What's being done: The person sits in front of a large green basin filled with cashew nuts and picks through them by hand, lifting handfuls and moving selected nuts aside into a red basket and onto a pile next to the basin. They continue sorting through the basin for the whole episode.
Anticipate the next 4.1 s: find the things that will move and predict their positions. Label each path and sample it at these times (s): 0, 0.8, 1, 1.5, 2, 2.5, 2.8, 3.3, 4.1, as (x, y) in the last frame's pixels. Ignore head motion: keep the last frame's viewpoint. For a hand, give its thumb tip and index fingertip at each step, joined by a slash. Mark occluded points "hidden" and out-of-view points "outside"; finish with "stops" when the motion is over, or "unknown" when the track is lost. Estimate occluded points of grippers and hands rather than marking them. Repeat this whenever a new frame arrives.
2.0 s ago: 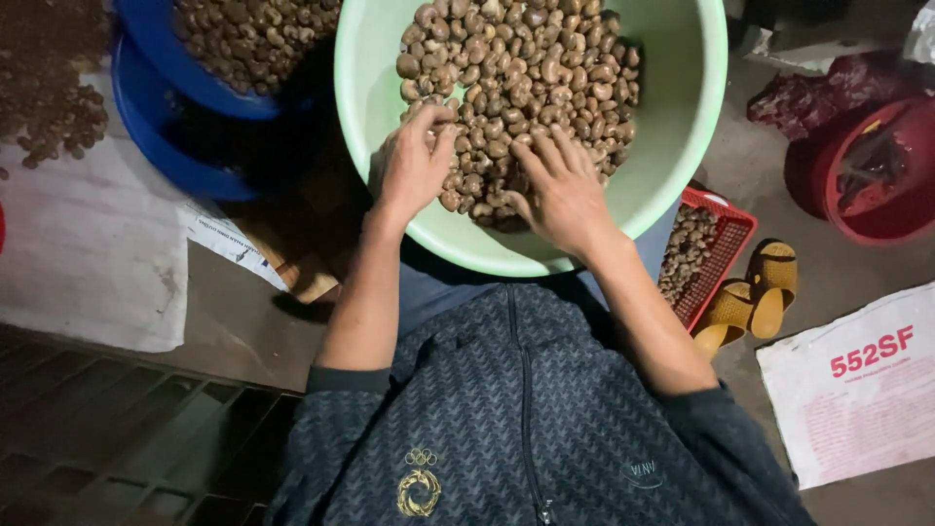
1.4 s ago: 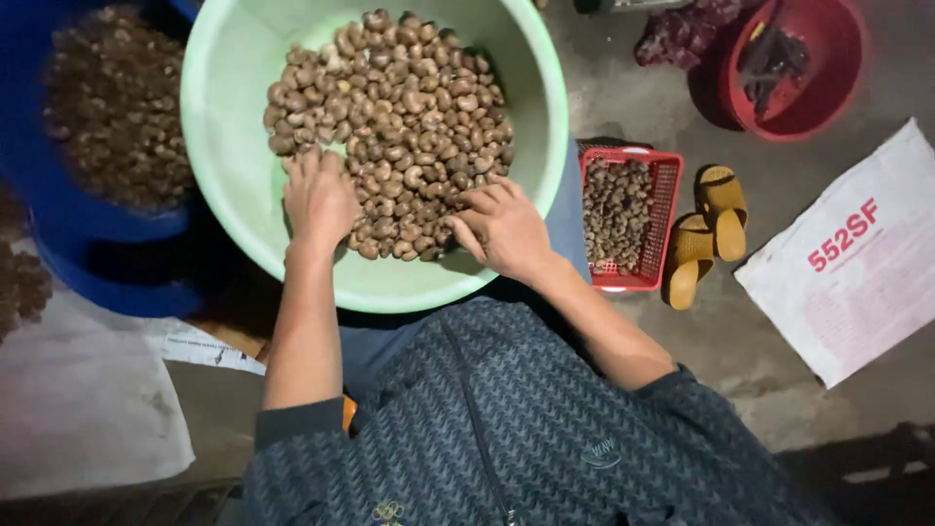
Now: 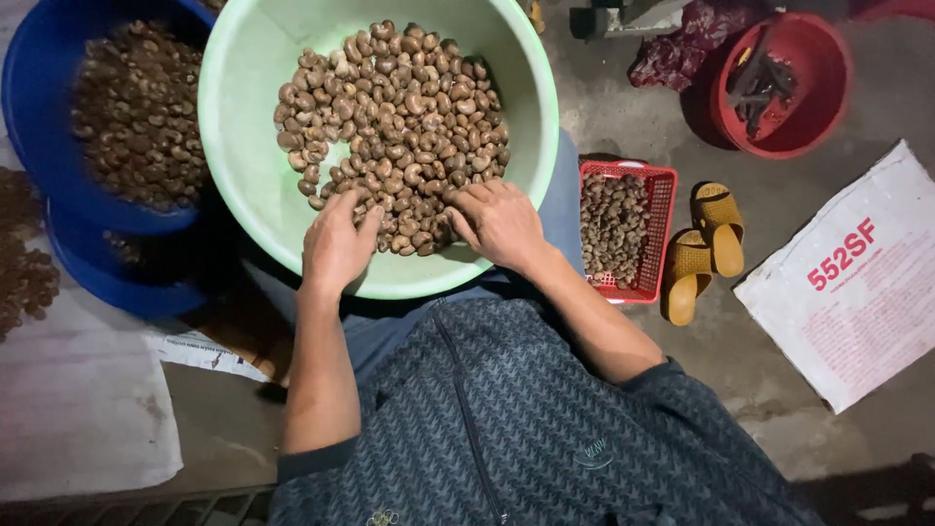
left hand: (377, 213)/(364, 196) (390, 229)/(379, 210) (394, 228)/(382, 212) (388, 242)/(377, 242) (385, 240)/(376, 236) (300, 172)/(287, 129) (309, 150)/(306, 139) (332, 152)/(308, 152) (221, 208)/(226, 188)
right hand: (456, 211)/(457, 203) (446, 223)/(451, 206) (420, 207)/(417, 188) (318, 162)/(302, 148) (317, 160)/(310, 146) (410, 89)/(384, 66) (430, 62)/(416, 90) (400, 100)/(392, 96) (314, 143)/(316, 133)

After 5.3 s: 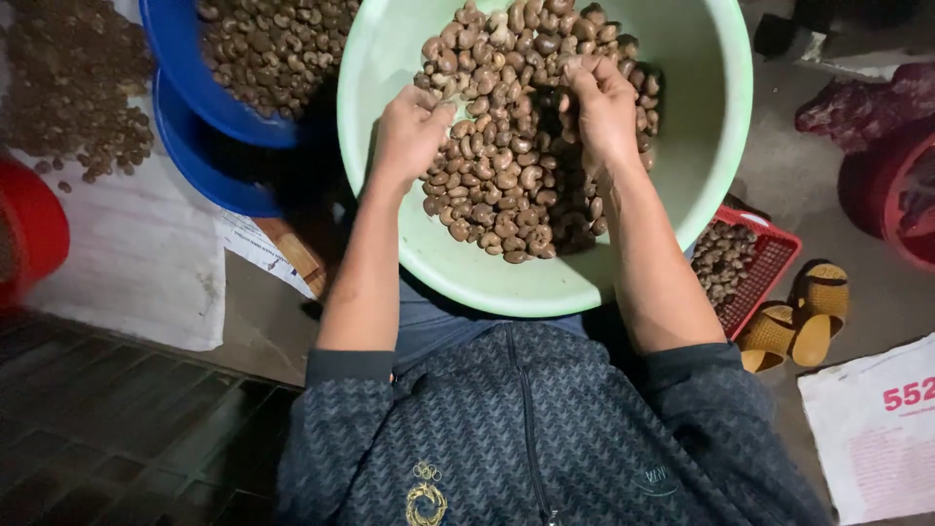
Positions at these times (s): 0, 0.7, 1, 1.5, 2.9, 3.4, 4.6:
handful of cashew nuts: hidden (366, 159) (370, 156) hidden (361, 153) (367, 165) (414, 123)
left hand: (444, 110)/(437, 112) (357, 133)/(370, 108) (358, 110)/(383, 118) (437, 123)/(426, 118) (337, 120)/(370, 115) (365, 132)/(381, 137) (415, 91)/(424, 88)
right hand: (573, 69)/(565, 66) (442, 122)/(423, 72) (476, 127)/(469, 97) (528, 120)/(546, 87) (452, 109)/(438, 78) (435, 90)/(441, 96) (471, 125)/(469, 86)

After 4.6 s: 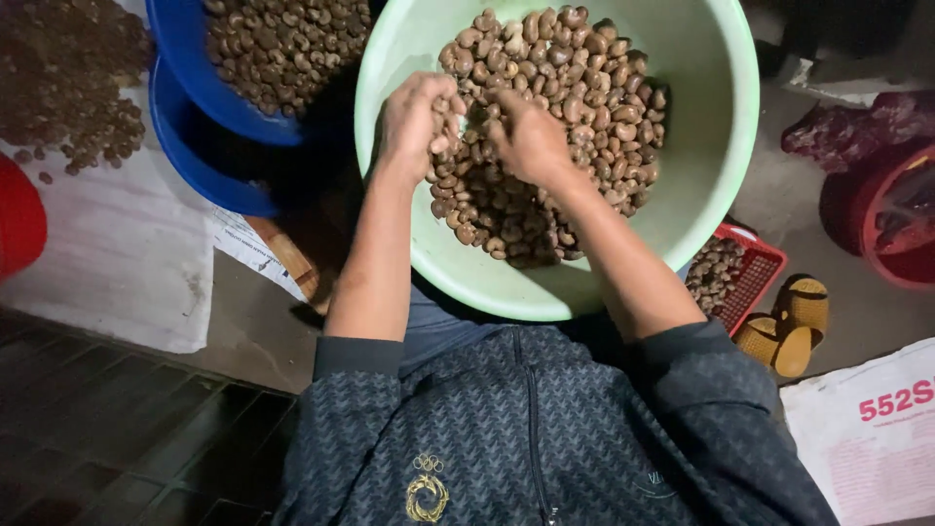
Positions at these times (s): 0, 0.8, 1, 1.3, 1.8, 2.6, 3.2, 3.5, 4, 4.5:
handful of cashew nuts: (443, 120) (432, 105) (446, 107) hidden hidden hidden hidden hidden hidden (429, 102)
left hand: (446, 89)/(455, 86) (429, 56)/(439, 75) (448, 71)/(456, 72) (454, 110)/(448, 87) (438, 75)/(441, 67) (455, 113)/(446, 92) (455, 118)/(445, 107) (453, 105)/(440, 107) (442, 69)/(439, 67) (402, 61)/(428, 71)
right hand: (496, 126)/(495, 88) (497, 153)/(484, 123) (515, 146)/(508, 136) (533, 135)/(527, 124) (505, 106)/(496, 74) (545, 142)/(552, 110) (517, 127)/(515, 94) (482, 107)/(481, 90) (477, 115)/(478, 98) (585, 94)/(563, 97)

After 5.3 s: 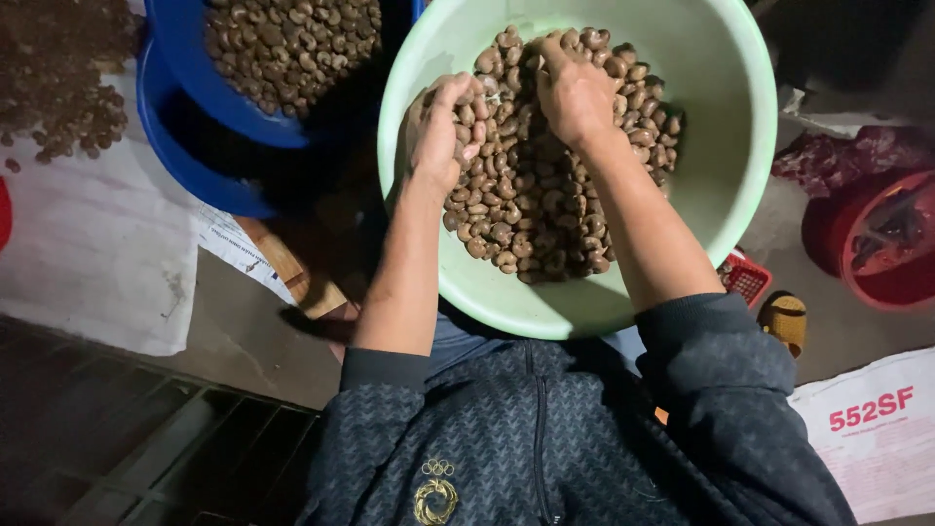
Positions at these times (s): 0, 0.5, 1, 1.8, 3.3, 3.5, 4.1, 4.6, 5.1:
handful of cashew nuts: (469, 123) hidden hidden hidden hidden (534, 168) (563, 189) (588, 207) (768, 301)
left hand: (466, 80)/(479, 91) (491, 98)/(496, 82) (474, 101)/(475, 92) (488, 114)/(490, 116) (501, 101)/(495, 96) (529, 130)/(529, 127) (564, 179)/(561, 170) (569, 190)/(573, 177) (557, 219)/(553, 207)
right hand: (543, 66)/(545, 47) (632, 80)/(603, 71) (542, 111)/(549, 72) (568, 130)/(559, 132) (554, 139)/(544, 144) (560, 110)/(521, 138) (553, 170)/(536, 174) (618, 172)/(593, 182) (805, 282)/(782, 273)

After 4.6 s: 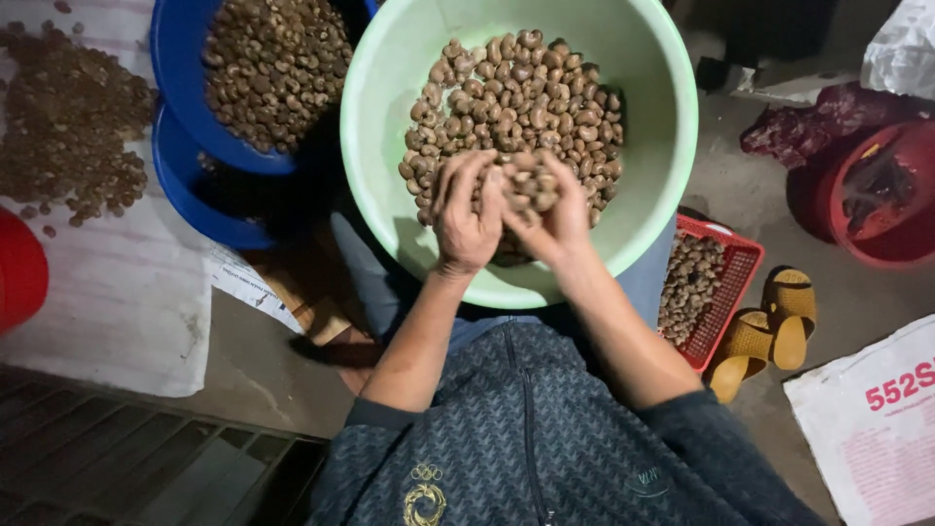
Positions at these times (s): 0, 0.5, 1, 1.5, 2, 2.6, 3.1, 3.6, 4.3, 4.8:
handful of cashew nuts: (529, 186) (738, 255) (705, 297) hidden hidden hidden hidden hidden hidden hidden
left hand: (497, 169)/(499, 157) (500, 201)/(497, 191) (484, 202)/(479, 192) (480, 200)/(479, 187) (471, 199)/(469, 184) (465, 196)/(464, 180) (450, 109)/(457, 103) (474, 61)/(463, 53) (412, 98)/(421, 73) (409, 94)/(419, 79)
right hand: (549, 147)/(530, 161) (769, 230)/(747, 225) (728, 282)/(714, 290) (765, 198)/(772, 182) (476, 144)/(482, 94) (449, 117)/(457, 65) (534, 163)/(538, 119) (563, 202)/(568, 163) (481, 156)/(468, 107) (476, 132)/(491, 78)

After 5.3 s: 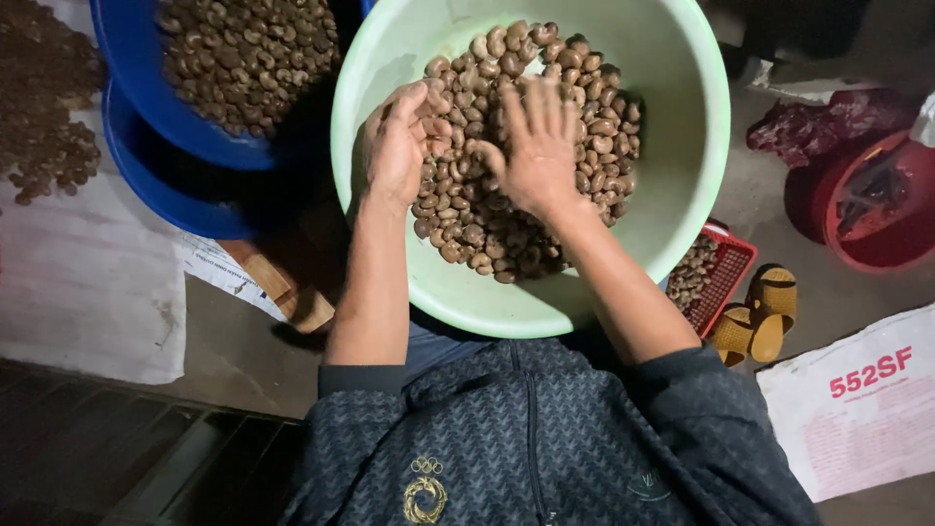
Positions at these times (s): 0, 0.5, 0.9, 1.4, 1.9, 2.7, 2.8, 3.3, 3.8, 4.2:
small handful of cashew nuts: (431, 123) (439, 128) (438, 126) (440, 125) (445, 128) (449, 127) (450, 126) (455, 128) (461, 131) (464, 132)
left hand: (422, 90)/(437, 88) (433, 95)/(444, 84) (435, 91)/(446, 85) (439, 91)/(449, 80) (438, 93)/(451, 90) (447, 103)/(467, 101) (447, 103)/(467, 102) (452, 104)/(470, 100) (458, 108)/(473, 102) (463, 107)/(476, 103)
right hand: (486, 143)/(517, 84) (515, 168)/(544, 116) (473, 172)/(498, 113) (527, 155)/(559, 99) (483, 178)/(507, 123) (561, 171)/(593, 120) (557, 145)/(593, 96) (533, 171)/(564, 110) (532, 155)/(569, 108) (547, 216)/(582, 160)

